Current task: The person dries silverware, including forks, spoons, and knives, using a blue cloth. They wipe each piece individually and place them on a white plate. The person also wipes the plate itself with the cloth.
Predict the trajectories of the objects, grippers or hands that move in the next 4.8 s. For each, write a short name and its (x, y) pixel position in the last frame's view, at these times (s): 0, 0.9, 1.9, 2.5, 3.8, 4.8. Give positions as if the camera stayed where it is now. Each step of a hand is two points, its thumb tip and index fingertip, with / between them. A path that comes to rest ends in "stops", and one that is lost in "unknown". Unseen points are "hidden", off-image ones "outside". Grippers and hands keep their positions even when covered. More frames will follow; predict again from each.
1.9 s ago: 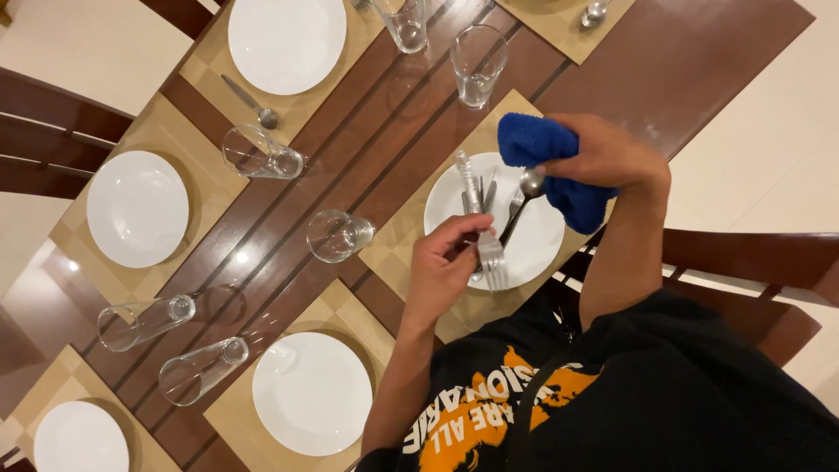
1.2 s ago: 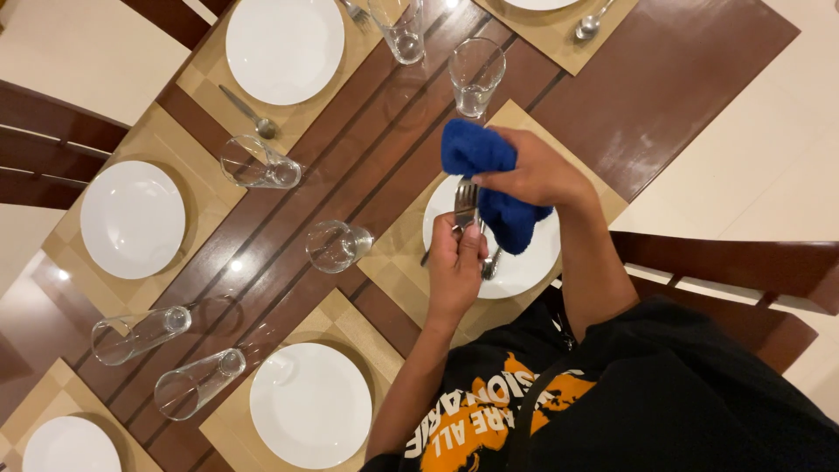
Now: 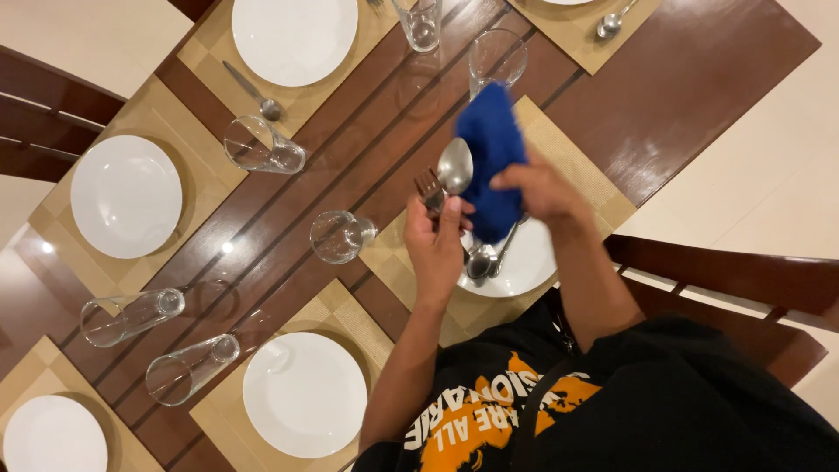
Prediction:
blue cloth: (492, 160) (340, 305) (337, 353) (302, 447) (225, 447) (301, 344)
metal fork: (434, 199) (292, 376) (276, 405) outside outside (227, 370)
metal spoon: (454, 177) (315, 310) hidden hidden (202, 424) (249, 282)
left hand: (456, 196)/(452, 203) (302, 374)/(299, 368) (290, 404)/(288, 407) outside outside (239, 370)/(248, 367)
right hand: (488, 184)/(479, 146) (330, 283)/(315, 287) (301, 353)/(292, 337) (273, 450)/(266, 440) (192, 435)/(186, 460) (263, 323)/(279, 315)

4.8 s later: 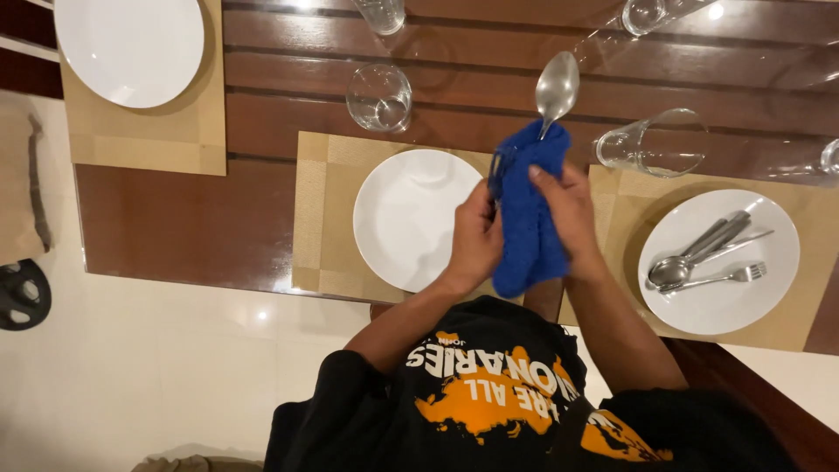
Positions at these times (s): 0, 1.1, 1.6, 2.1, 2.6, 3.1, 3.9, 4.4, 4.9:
blue cloth: (527, 210) (564, 131) (550, 155) (576, 116) (563, 117) (556, 130) (502, 185) (456, 119) (508, 21)
metal fork: (494, 177) (521, 206) (503, 66) (518, 80) (533, 93) (547, 106) (410, 183) (277, 4) outside
metal spoon: (551, 111) (542, 196) (541, 25) outside outside stops
left hand: (511, 190)/(516, 195) (546, 242)/(529, 224) (527, 94)/(519, 96) outside outside (533, 142)/(538, 144) (391, 195)/(420, 163) (331, 44)/(346, 46) outside
right hand: (523, 160)/(527, 165) (576, 128)/(572, 113) (563, 139)/(577, 124) (577, 116)/(588, 111) (562, 127)/(577, 105) (549, 127)/(565, 108) (498, 174)/(511, 150) (451, 81)/(472, 67) outside

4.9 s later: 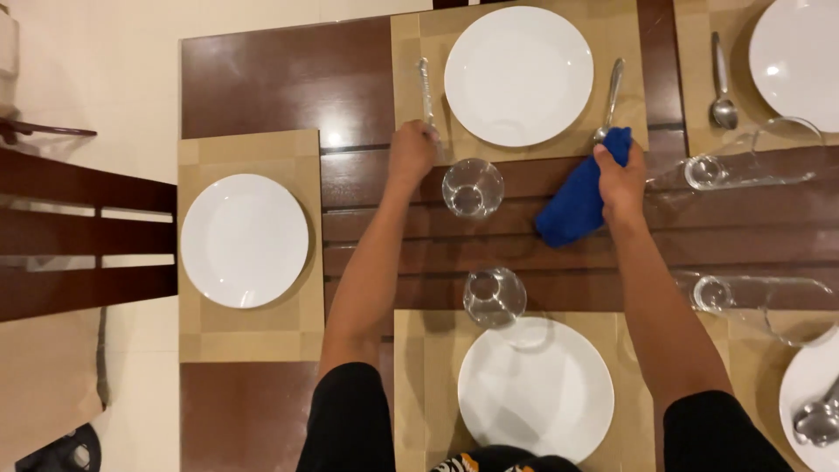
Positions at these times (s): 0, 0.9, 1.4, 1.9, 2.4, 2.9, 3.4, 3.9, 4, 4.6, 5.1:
blue cloth: (581, 194) (610, 207) (713, 389) outside outside outside outside outside outside outside (783, 438)
metal fork: (427, 102) (442, 120) (442, 120) (442, 120) (442, 120) (442, 120) (442, 120) (442, 120) (442, 120) hidden hidden
left hand: (434, 136)/(437, 138) (428, 131)/(422, 133) (686, 439)/(684, 396) outside outside outside outside outside outside outside outside
right hand: (597, 142)/(620, 136) (615, 167)/(631, 163) (744, 412)/(738, 348) outside outside outside outside outside outside outside outside

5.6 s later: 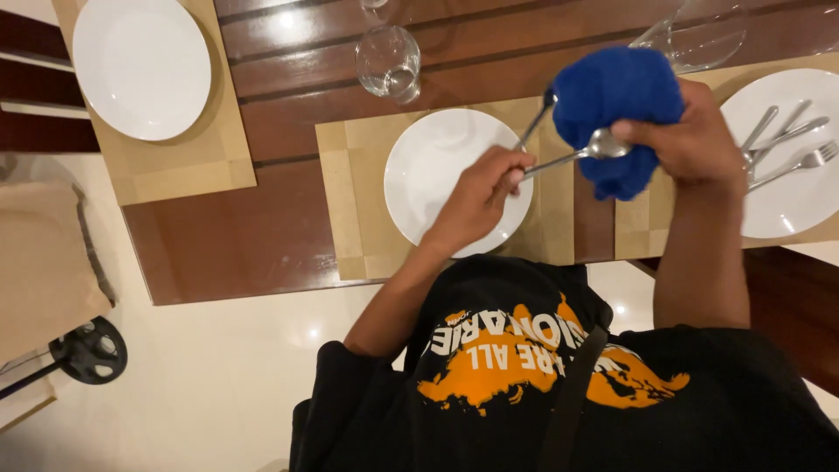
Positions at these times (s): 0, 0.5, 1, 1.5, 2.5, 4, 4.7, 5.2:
blue cloth: (613, 111) (566, 115) (568, 101) (542, 113) (542, 189) (234, 188) (208, 140) (214, 129)
metal spoon: (570, 156) (553, 85) (530, 132) (564, 35) outside (173, 157) (166, 139) (166, 139)
metal fork: (532, 127) (526, 62) hidden hidden hidden (170, 124) (147, 127) (203, 151)
left hand: (518, 171)/(533, 164) (514, 139)/(523, 134) (524, 159)/(531, 154) (524, 146)/(522, 143) (551, 76)/(553, 92) (165, 165)/(172, 161) (132, 172)/(142, 152) (171, 196)/(182, 180)
right hand: (616, 133)/(629, 114) (613, 110)/(586, 86) (593, 45)/(561, 62) (534, 91)/(562, 87) (543, 166)/(542, 157) (220, 177)/(235, 177) (213, 140)/(207, 111) (203, 123)/(210, 104)

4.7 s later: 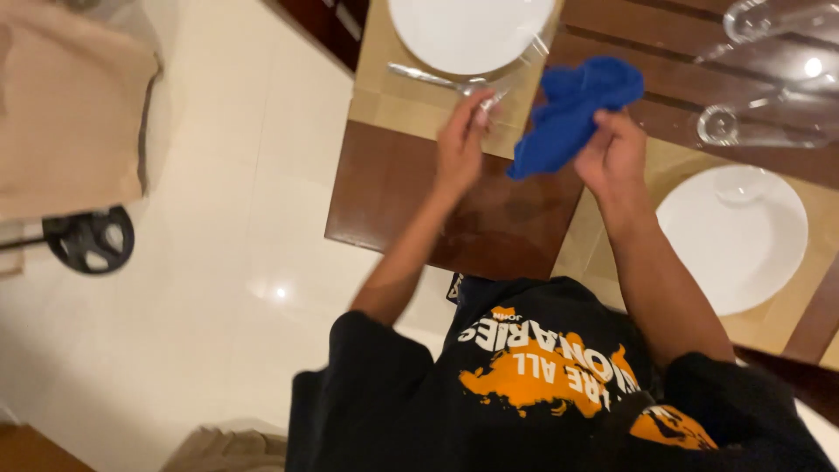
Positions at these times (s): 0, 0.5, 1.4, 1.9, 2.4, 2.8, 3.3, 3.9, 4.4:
blue cloth: (573, 114) (622, 111) (580, 139) (572, 114) (562, 82) (542, 90) (545, 107) (666, 205) outside
metal fork: (514, 72) (582, 126) (585, 121) (557, 94) (562, 5) outside outside stops
left hand: (484, 112)/(495, 95) (548, 161)/(567, 149) (558, 168)/(562, 178) (558, 70)/(554, 65) outside outside outside (718, 190)/(710, 168) outside
right hand: (594, 118)/(592, 85) (620, 102)/(638, 86) (582, 140)/(597, 115) (558, 104)/(569, 83) (557, 75)/(565, 65) (542, 87)/(542, 76) (550, 108)/(549, 92) (635, 224)/(644, 191) outside

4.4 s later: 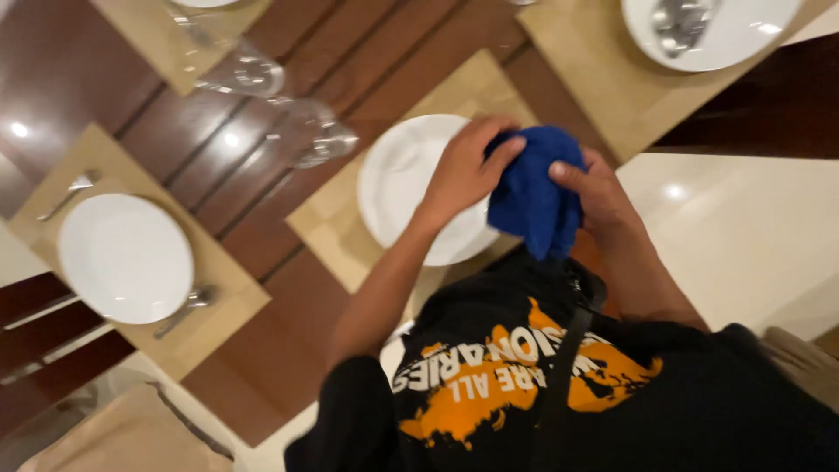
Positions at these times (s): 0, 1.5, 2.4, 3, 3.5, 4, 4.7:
blue cloth: (537, 190) (805, 15) (518, 162) (408, 208) (381, 215) (384, 214) (415, 204)
metal fork: hidden outside (453, 186) (378, 283) (358, 210) (363, 240) (401, 168)
metal spoon: hidden outside (518, 157) (357, 278) (372, 271) (368, 275) (394, 237)
left hand: (524, 139)/(521, 125) outside (488, 206)/(493, 198) (363, 318)/(362, 311) (372, 277)/(368, 279) (373, 278)/(368, 285) (392, 240)/(393, 239)
right hand: (547, 169)/(545, 154) (798, 68)/(817, 3) (534, 177)/(534, 178) (413, 202)/(415, 180) (373, 211)/(376, 180) (369, 186)/(370, 177) (408, 175)/(411, 174)

